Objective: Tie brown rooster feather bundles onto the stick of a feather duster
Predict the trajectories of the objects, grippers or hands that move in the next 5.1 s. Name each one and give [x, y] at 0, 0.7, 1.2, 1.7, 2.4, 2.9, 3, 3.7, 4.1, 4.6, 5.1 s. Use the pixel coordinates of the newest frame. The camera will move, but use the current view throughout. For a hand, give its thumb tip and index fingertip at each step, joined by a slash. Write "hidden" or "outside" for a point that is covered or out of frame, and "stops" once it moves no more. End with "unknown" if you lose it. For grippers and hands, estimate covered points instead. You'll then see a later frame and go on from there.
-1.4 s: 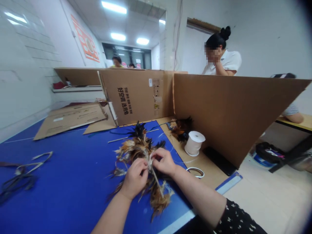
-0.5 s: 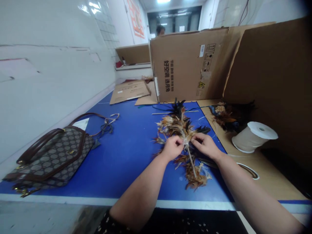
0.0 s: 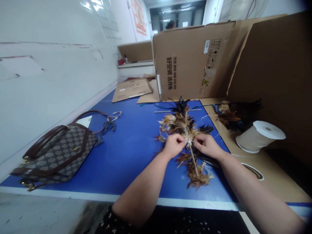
left hand: [187, 143]/[184, 143] [188, 139]/[183, 139] [188, 139]/[188, 136] [189, 143]/[189, 144] [190, 141]/[187, 142] [191, 143]/[187, 142] [191, 143]/[188, 142] [193, 146]/[190, 147] [193, 145]/[188, 144] [191, 146]/[185, 145] [188, 146]/[188, 148]
right hand: [195, 143]/[197, 146] [194, 144]/[197, 147] [190, 141]/[191, 144] [191, 139]/[190, 142] [191, 140]/[192, 144] [193, 137]/[192, 138] [194, 135]/[193, 137] [191, 140]/[188, 138] [190, 146]/[191, 146] [190, 148]/[193, 149] [191, 143]/[184, 139]

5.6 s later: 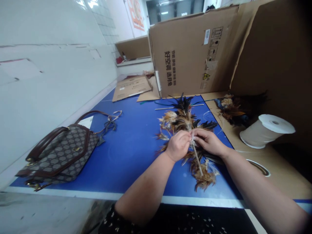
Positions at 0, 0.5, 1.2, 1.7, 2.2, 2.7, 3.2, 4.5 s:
feather duster on a wooden stick: [187, 122] [186, 120] [186, 121] [186, 121] [187, 120] [188, 121] [191, 120] [195, 119]
left hand: [190, 140]/[193, 142] [188, 140]/[186, 142] [190, 136]/[185, 136] [191, 137]/[186, 138] [192, 138]/[186, 138] [196, 138]/[193, 142] [194, 139]/[188, 138] [188, 135]/[185, 137]
right hand: [193, 138]/[191, 140] [195, 136]/[193, 136] [200, 137]/[202, 139] [194, 141]/[192, 136] [193, 139]/[194, 140] [194, 136]/[195, 137] stops

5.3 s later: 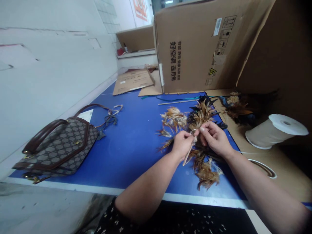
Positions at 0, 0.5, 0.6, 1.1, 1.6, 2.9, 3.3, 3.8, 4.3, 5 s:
left hand: [197, 136]/[191, 138] [196, 132]/[191, 134] [197, 132]/[191, 135] [197, 135]/[191, 136] [199, 141]/[196, 143] [194, 137]/[191, 138] [194, 135]/[190, 136] [193, 138]/[189, 134] [192, 142]/[194, 144] [192, 141]/[193, 143]
right hand: [202, 129]/[203, 131] [201, 130]/[202, 133] [201, 131]/[203, 133] [202, 132]/[203, 135] [198, 137]/[196, 137] [199, 143]/[195, 143] [197, 142]/[193, 142] [197, 144]/[197, 143] [195, 144]/[197, 144] [194, 142]/[196, 143]

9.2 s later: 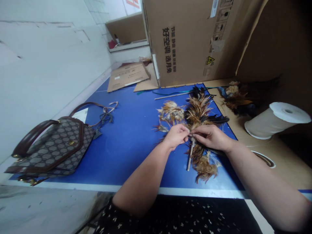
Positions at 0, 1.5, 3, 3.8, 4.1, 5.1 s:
feather duster on a wooden stick: [198, 111] [198, 112] [197, 112] [196, 112] [199, 112] [187, 83]
left hand: [190, 132]/[188, 132] [190, 135]/[190, 131] [189, 138]/[189, 139] [189, 139]/[187, 141] [189, 135]/[191, 137] [192, 122]/[188, 125]
right hand: [194, 137]/[191, 136] [192, 136]/[194, 139] [192, 136]/[194, 137] [197, 135]/[200, 137] [196, 132]/[198, 134] [202, 124]/[200, 125]

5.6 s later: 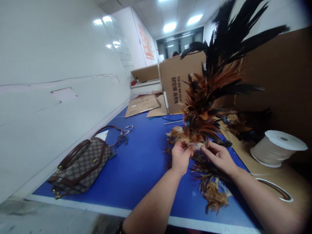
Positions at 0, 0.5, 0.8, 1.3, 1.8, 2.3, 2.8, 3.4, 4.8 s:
feather duster on a wooden stick: [207, 94] [212, 98] [211, 96] [206, 90] [187, 91] [185, 91] [196, 93] [204, 91] [208, 88]
brown rooster feather bundle: [201, 169] [201, 169] [201, 169] [201, 169] [201, 169] [203, 168] [204, 146] [199, 132] [197, 130]
left hand: [196, 146]/[189, 144] [196, 147]/[194, 146] [196, 148]/[193, 146] [193, 147]/[195, 148] [189, 143]/[192, 145] [188, 143]/[190, 142] [194, 146]/[194, 147] [195, 148]/[194, 146] [192, 144]/[196, 150]
right hand: [202, 149]/[202, 150] [201, 147]/[198, 146] [195, 144]/[196, 145] [193, 132]/[193, 130] [220, 168]/[218, 168] [213, 168]/[213, 170] [201, 152]/[205, 158] [195, 144]/[196, 148] [193, 142]/[196, 147]

